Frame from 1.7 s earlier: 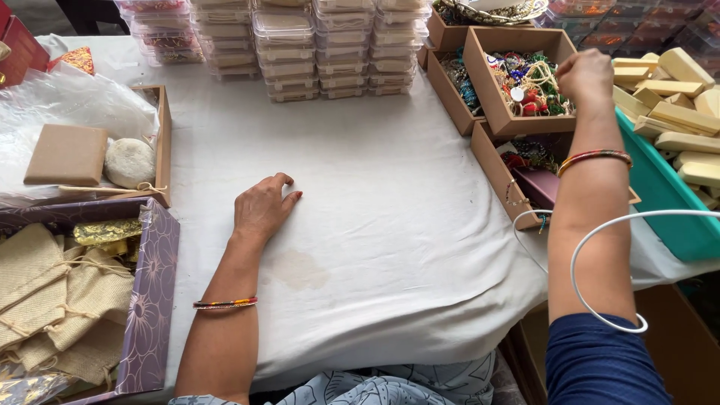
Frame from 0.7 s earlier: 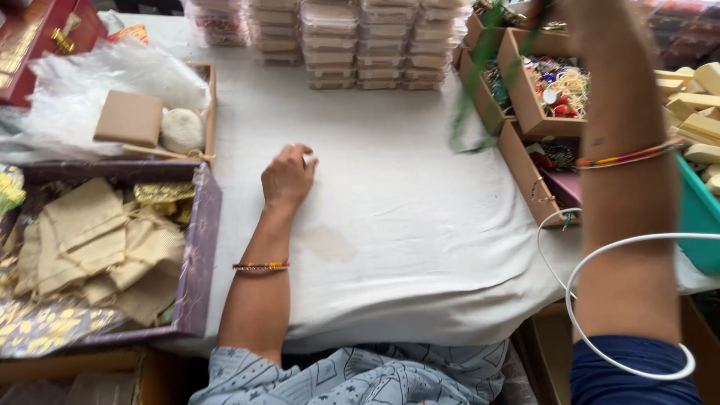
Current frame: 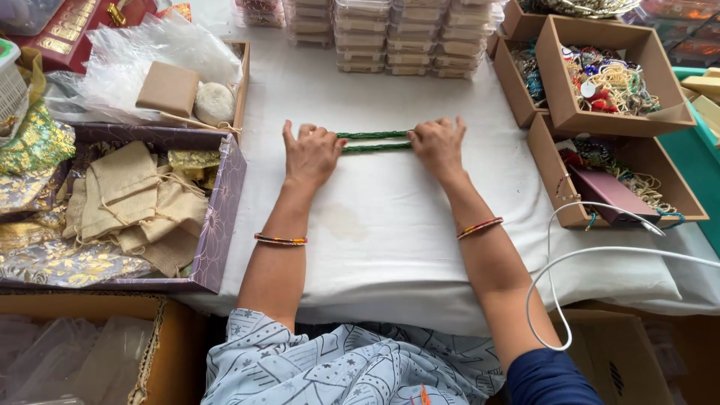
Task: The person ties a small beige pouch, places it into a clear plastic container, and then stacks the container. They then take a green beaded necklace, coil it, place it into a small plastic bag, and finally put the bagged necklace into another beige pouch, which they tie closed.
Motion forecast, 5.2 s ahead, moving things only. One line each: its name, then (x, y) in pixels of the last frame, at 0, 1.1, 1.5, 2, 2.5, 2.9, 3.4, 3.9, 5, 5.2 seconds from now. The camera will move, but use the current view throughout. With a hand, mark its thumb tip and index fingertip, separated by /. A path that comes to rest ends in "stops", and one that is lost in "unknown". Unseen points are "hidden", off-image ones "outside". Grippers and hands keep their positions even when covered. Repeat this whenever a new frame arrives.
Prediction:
green beaded necklace: (375, 142) (387, 152) (381, 167) (387, 165) (380, 157) (370, 169) (379, 161) (372, 171) (381, 170) (377, 158)
left hand: (350, 147)/(339, 147) (365, 154)/(363, 145) (375, 162)/(373, 151) (374, 156)/(368, 162) (374, 152)/(372, 153) (369, 152)/(366, 156) (378, 157)/(375, 153) (376, 148)/(368, 170) (386, 150)/(383, 161) (353, 136)/(358, 140)
right hand: (406, 136)/(411, 141) (373, 157)/(378, 131) (379, 160)/(382, 157) (377, 163)/(379, 161) (381, 155)/(386, 153) (378, 160)/(382, 158) (381, 161)/(386, 158) (380, 161)/(385, 162) (393, 149)/(396, 148) (392, 150)/(397, 137)

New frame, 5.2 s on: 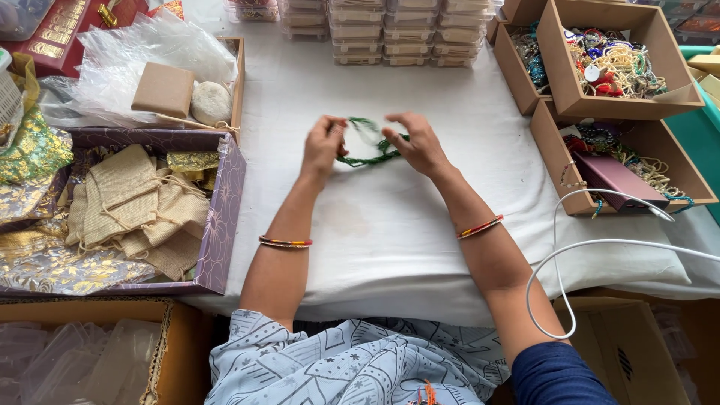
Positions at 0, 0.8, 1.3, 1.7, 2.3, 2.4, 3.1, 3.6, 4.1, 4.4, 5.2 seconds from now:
green beaded necklace: (368, 144) (360, 141) (362, 137) (366, 140) (364, 141) (365, 137) (352, 134) (346, 134) (347, 135) (330, 136) (353, 149)
left hand: (343, 123)/(348, 127) (335, 143)/(344, 127) (351, 118)/(356, 119) (324, 128)/(318, 124) (325, 137)/(335, 134) (313, 134)/(322, 131) (305, 135)/(304, 113) (305, 132)/(288, 114) (317, 128)/(296, 111) (375, 156)/(373, 137) (358, 156)/(350, 147)
right hand: (383, 136)/(388, 122) (388, 143)/(403, 141) (374, 134)/(375, 117) (411, 122)/(412, 116) (392, 135)/(397, 111) (411, 126)/(420, 106) (402, 135)/(395, 134) (390, 137)/(392, 137) (397, 140)/(399, 143) (380, 148)/(382, 144) (371, 144)/(373, 143)

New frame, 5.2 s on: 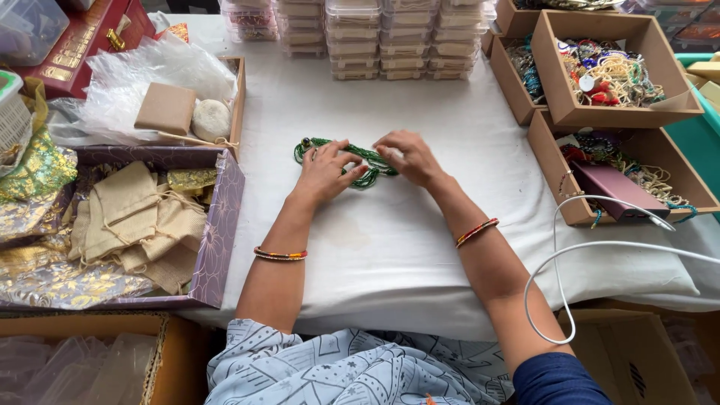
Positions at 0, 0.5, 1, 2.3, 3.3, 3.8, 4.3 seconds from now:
green beaded necklace: (358, 160) (361, 152) (382, 144) (363, 154) (365, 150) (362, 149) (365, 157)
left hand: (363, 166)/(355, 158) (322, 160)/(322, 143) (336, 159)/(336, 157) (336, 156)/(329, 151) (331, 147)/(320, 140) (324, 154)/(323, 149) (352, 140)/(357, 126)
right hand: (375, 155)/(378, 154) (404, 143)/(405, 134) (421, 129)/(431, 134) (380, 157)/(387, 129) (402, 139)/(409, 119) (384, 152)/(396, 121) (369, 149)/(363, 137)

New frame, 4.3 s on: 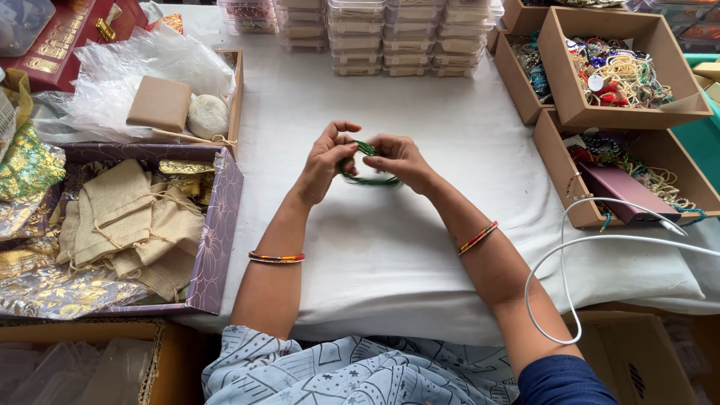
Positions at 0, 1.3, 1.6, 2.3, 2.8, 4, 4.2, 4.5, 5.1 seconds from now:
green beaded necklace: (367, 164) (373, 168) (395, 150) (383, 167) (376, 139) (380, 150) (367, 159) (359, 170) (374, 160)
left hand: (354, 147)/(358, 132) (378, 164)/(368, 167) (379, 168)/(372, 168) (360, 160)/(362, 134) (334, 145)/(333, 145) (347, 135)/(349, 146) (352, 133)/(361, 149) (357, 140)/(357, 158) (363, 162)/(364, 152)
right hand: (371, 156)/(364, 143) (376, 137)/(383, 161) (440, 103)/(439, 138) (353, 158)/(348, 145) (428, 102)/(422, 103) (427, 116)/(418, 119) (378, 127)/(379, 109) (360, 147)/(366, 142) (378, 128)/(376, 122)

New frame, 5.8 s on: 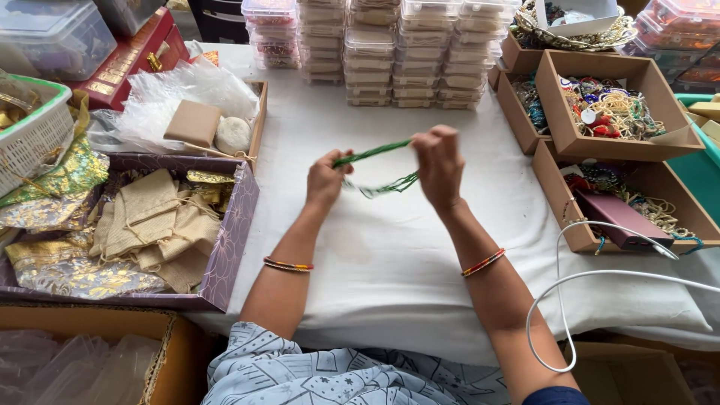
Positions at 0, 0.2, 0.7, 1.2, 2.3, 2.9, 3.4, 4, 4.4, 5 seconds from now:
green beaded necklace: (380, 168) (383, 162) (375, 186) (368, 166) (373, 193) (362, 178) (369, 193) (362, 177) (364, 180) (358, 168)
left hand: (353, 159)/(353, 167) (349, 155)/(352, 160) (371, 172)/(360, 187) (358, 155)/(368, 152) (374, 174)/(377, 168) (341, 146)/(356, 158) (369, 167)/(370, 181) (358, 172)/(364, 145) (359, 183)/(360, 165) (349, 153)/(358, 157)
right hand: (407, 144)/(411, 141) (424, 143)/(426, 138) (364, 193)/(361, 180) (367, 173)/(367, 175) (362, 184)/(370, 151) (369, 179)/(374, 184) (372, 172)/(376, 166) (361, 186)/(359, 175) (376, 196)/(369, 184) (369, 181)/(378, 168)

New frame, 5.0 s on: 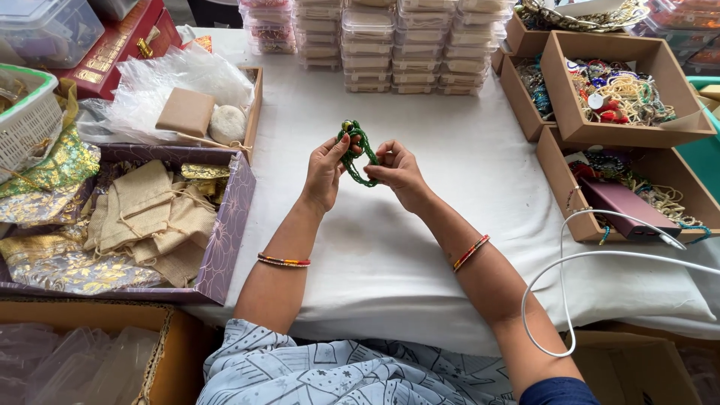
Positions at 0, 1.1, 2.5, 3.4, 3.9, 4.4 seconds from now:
green beaded necklace: (358, 154) (365, 166) (369, 171) (376, 172) (376, 171) (380, 158)
small clear plastic bag: hidden hidden hidden hidden (142, 72) (239, 38)
left hand: (348, 138)/(358, 142) (365, 167)/(366, 171) (369, 162)/(361, 144) (154, 97)/(143, 88) (156, 85)/(156, 80) (281, 69)/(304, 70)
right hand: (369, 167)/(378, 154) (371, 166)/(372, 149) (376, 165)/(360, 151) (382, 165)/(366, 157) (380, 165)/(365, 157) (388, 151)/(377, 139)

